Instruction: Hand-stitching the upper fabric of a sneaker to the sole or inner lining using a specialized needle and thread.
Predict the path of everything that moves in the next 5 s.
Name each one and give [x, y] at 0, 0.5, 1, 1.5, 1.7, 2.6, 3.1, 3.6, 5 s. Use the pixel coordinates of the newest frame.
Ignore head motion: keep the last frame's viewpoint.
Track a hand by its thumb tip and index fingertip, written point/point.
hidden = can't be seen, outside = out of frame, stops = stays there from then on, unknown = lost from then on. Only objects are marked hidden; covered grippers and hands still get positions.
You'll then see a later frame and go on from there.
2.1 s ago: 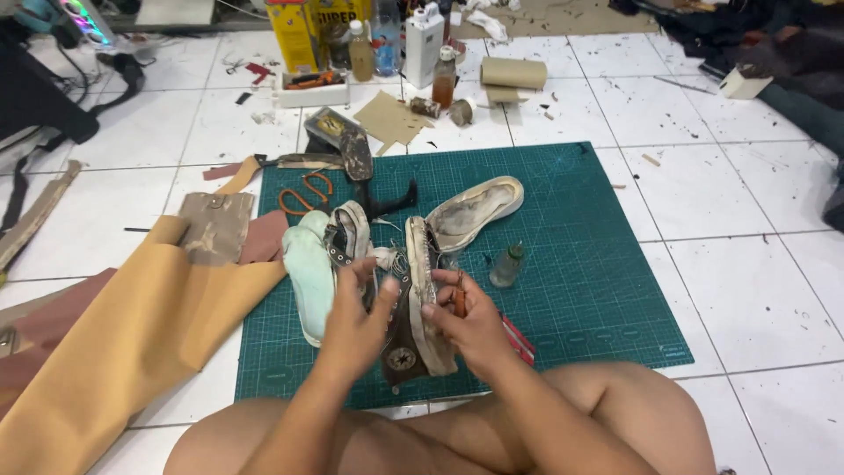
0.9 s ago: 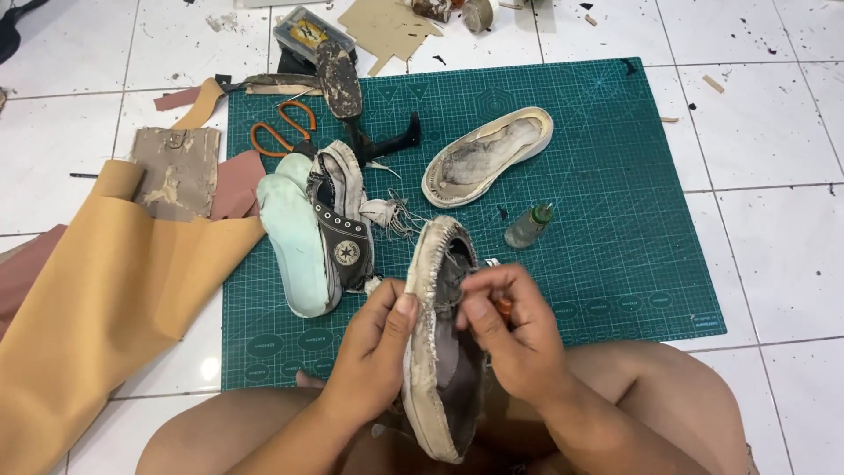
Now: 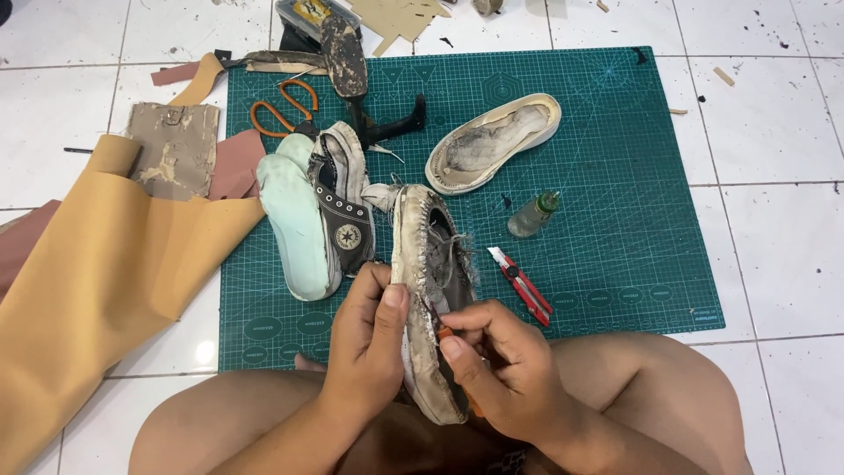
worn canvas sneaker upper: [433, 303] [432, 308] [473, 343] [425, 311] [423, 313] [431, 327] [469, 353] [451, 330] [436, 360]
orange-handled stitching awl: [450, 339] [454, 350] [532, 297] [449, 350] [449, 352] [449, 343] [550, 312] [505, 333] [515, 303]
left hand: [396, 289]/[401, 312] [400, 291]/[404, 319] [451, 330]/[437, 355] [386, 307]/[394, 334] [385, 306]/[394, 334] [397, 303]/[399, 335] [446, 335]/[438, 361] [418, 313]/[424, 337] [430, 304]/[438, 323]
right hand: [452, 345]/[443, 327] [450, 340]/[443, 321] [548, 260]/[546, 256] [451, 361]/[442, 344] [452, 360]/[444, 346] [449, 353]/[445, 332] [565, 286]/[569, 273] [473, 340]/[468, 336] [476, 288]/[466, 288]

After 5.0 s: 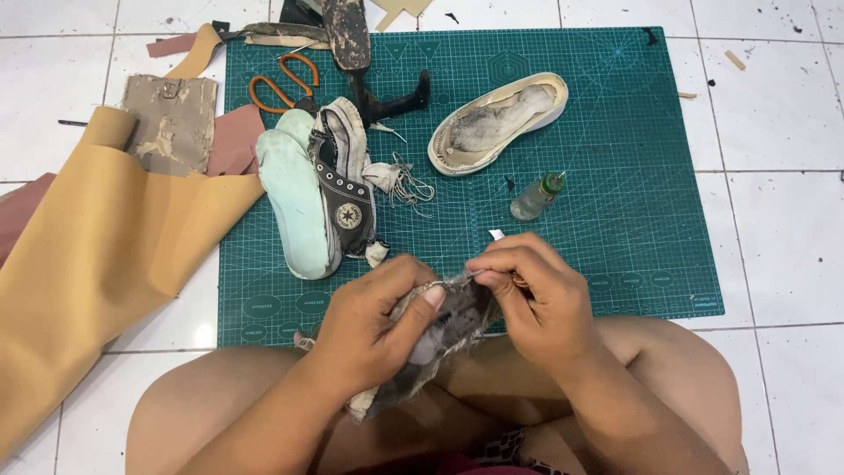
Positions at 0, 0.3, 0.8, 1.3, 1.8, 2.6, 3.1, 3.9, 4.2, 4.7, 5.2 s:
worn canvas sneaker upper: [438, 336] [443, 348] [443, 387] [435, 389] [450, 318] [449, 319] [450, 320] [451, 313] [449, 307] [441, 343] [441, 367]
orange-handled stitching awl: [520, 281] [532, 285] [523, 301] [527, 317] [553, 412] [542, 409] [545, 409] [554, 405] [541, 402] [507, 307] hidden
left hand: [432, 281]/[440, 300] [427, 287]/[444, 314] [436, 310]/[459, 329] [432, 344]/[444, 331] [445, 355]/[438, 369] [434, 356]/[433, 366] [431, 364]/[433, 365] [441, 351]/[475, 347] [436, 346]/[470, 351] [442, 304]/[447, 297] [445, 299]/[445, 311]
right hand: [479, 265]/[469, 266] [495, 287]/[481, 294] [501, 312]/[491, 333] [478, 355]/[477, 326] [506, 363]/[529, 375] [486, 355]/[509, 366] [490, 353]/[509, 363] [501, 336]/[497, 343] [490, 350]/[486, 347] [467, 313]/[466, 294] [470, 314]/[468, 314]

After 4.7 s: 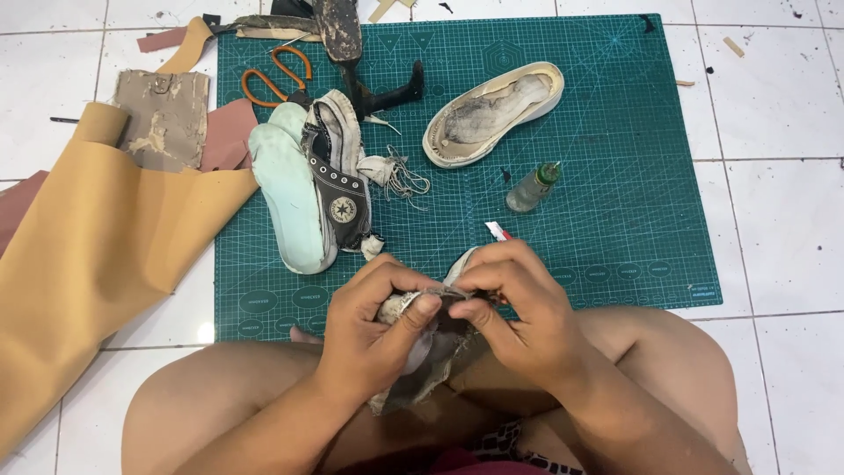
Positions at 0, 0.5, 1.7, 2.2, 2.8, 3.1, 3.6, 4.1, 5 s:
worn canvas sneaker upper: [433, 336] [433, 361] [414, 351] [419, 305] [428, 294] [425, 277] [430, 262] [419, 255] [432, 282]
orange-handled stitching awl: [498, 300] hidden hidden hidden [534, 234] [536, 234] [516, 248] [511, 268] [516, 302]
left hand: [434, 298]/[439, 291] [436, 292]/[437, 304] [390, 245]/[405, 269] [340, 222]/[370, 196] [313, 208]/[334, 195] [310, 208]/[350, 196] [390, 239]/[376, 209] [362, 235]/[367, 210] [411, 272]/[401, 242]
right hand: [459, 307]/[457, 287] [462, 308]/[461, 308] [473, 264]/[457, 253] [466, 263]/[460, 231] [505, 236]/[480, 220] [517, 240]/[501, 213] [491, 261]/[490, 208] [466, 290]/[483, 230] [476, 282]/[490, 243]

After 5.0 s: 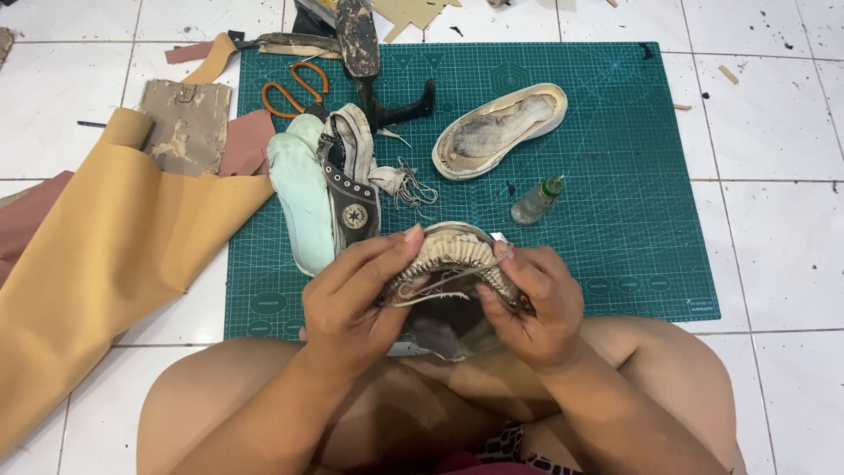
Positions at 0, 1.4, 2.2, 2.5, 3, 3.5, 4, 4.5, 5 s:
worn canvas sneaker upper: [446, 280] [458, 313] [413, 279] [442, 269] [440, 265] [440, 262] [431, 259] [452, 252] [518, 269]
orange-handled stitching awl: [524, 302] [529, 277] [504, 304] [521, 286] [521, 282] [516, 284] [519, 289] [537, 275] [618, 236]
left hand: [428, 269]/[421, 240] [411, 263]/[425, 251] [365, 237]/[363, 204] [401, 244]/[362, 232] [428, 274]/[428, 268] [428, 288]/[430, 267] [412, 282]/[418, 242] [427, 293]/[432, 240] [388, 254]/[397, 231]
right hand: [486, 283]/[501, 245] [490, 282]/[472, 265] [451, 317]/[458, 279] [470, 284]/[482, 276] [471, 280]/[480, 271] [472, 281]/[475, 271] [477, 277]/[482, 246] [486, 268]/[494, 234] [569, 212]/[570, 200]

